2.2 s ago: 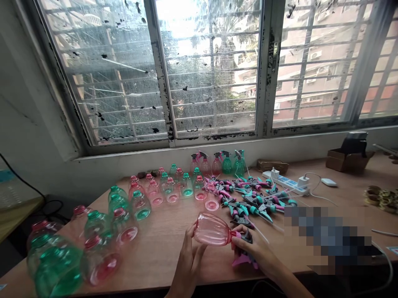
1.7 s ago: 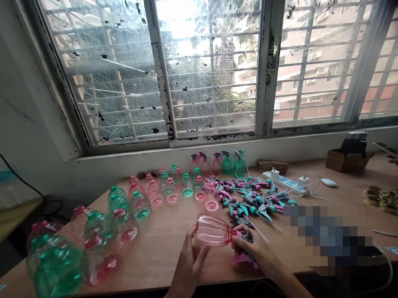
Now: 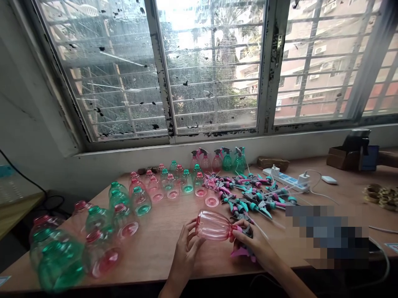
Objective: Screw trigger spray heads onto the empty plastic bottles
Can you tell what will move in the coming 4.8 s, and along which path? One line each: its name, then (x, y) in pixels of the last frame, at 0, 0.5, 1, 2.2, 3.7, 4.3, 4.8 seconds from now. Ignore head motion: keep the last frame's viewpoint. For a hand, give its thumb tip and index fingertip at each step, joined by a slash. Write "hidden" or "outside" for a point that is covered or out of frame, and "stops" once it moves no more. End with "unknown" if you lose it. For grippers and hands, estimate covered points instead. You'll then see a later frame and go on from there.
pink plastic bottle: (214, 225) (214, 224) (213, 226) (214, 225) (209, 231) (210, 232) (233, 164)
pink and grey trigger spray head: (246, 238) (245, 239) (245, 241) (245, 240) (242, 237) (242, 231) (256, 165)
left hand: (204, 236)/(202, 223) (202, 234)/(200, 222) (205, 239)/(201, 225) (203, 236)/(201, 218) (204, 237)/(198, 218) (213, 247)/(197, 219) (231, 292)/(216, 228)
right hand: (234, 231)/(235, 232) (232, 232)/(234, 231) (233, 233)/(235, 235) (234, 226)/(234, 234) (232, 235)/(232, 231) (235, 226)/(235, 232) (254, 164)/(254, 164)

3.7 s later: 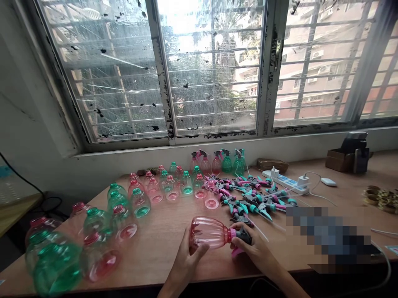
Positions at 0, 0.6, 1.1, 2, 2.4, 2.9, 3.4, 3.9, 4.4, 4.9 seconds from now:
pink plastic bottle: (209, 233) (211, 234) (234, 166) (223, 170) (223, 169) (228, 167) stops
pink and grey trigger spray head: (243, 239) (243, 234) (256, 167) (224, 157) (224, 157) (228, 157) stops
pink plastic bottle: (211, 199) (211, 199) (211, 199) (211, 199) (211, 199) (211, 199) (214, 210) (209, 234) (206, 234) (202, 232)
pink and grey trigger spray head: hidden hidden (239, 223) (239, 223) (239, 223) (239, 223) (239, 223) (239, 223) (254, 220) (262, 220)
left hand: (204, 239)/(198, 220) (212, 250)/(197, 221) (231, 296)/(215, 230) (234, 286)/(228, 252) (235, 289)/(228, 252) (222, 213)/(212, 194) (219, 201)/(214, 185) (216, 243)/(199, 215) (209, 243)/(197, 220) (202, 240)/(197, 219)
right hand: (232, 237)/(232, 233) (235, 228)/(235, 234) (254, 165)/(254, 165) (226, 160)/(230, 158) (228, 163)/(231, 157) (243, 230)/(243, 214) (246, 228)/(244, 217) (238, 232)/(239, 222) (252, 226)/(247, 216) (273, 219)/(263, 215)

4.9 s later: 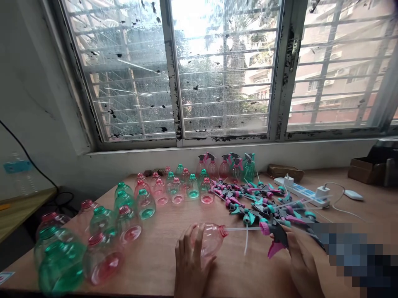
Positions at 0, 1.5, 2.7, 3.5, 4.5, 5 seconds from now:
pink plastic bottle: (208, 240) (220, 241) (219, 246) stops
pink and grey trigger spray head: (277, 234) (256, 258) (257, 257) (260, 262) (261, 265) (263, 265)
left hand: (208, 250)/(204, 227) (213, 258)/(207, 228) (216, 266)/(203, 227) (223, 276)/(204, 226) (222, 271)/(208, 232) (221, 271)/(205, 226)
right hand: (289, 234)/(277, 227) (242, 252)/(244, 255) (244, 252)/(243, 253) (246, 256)/(247, 258) stops

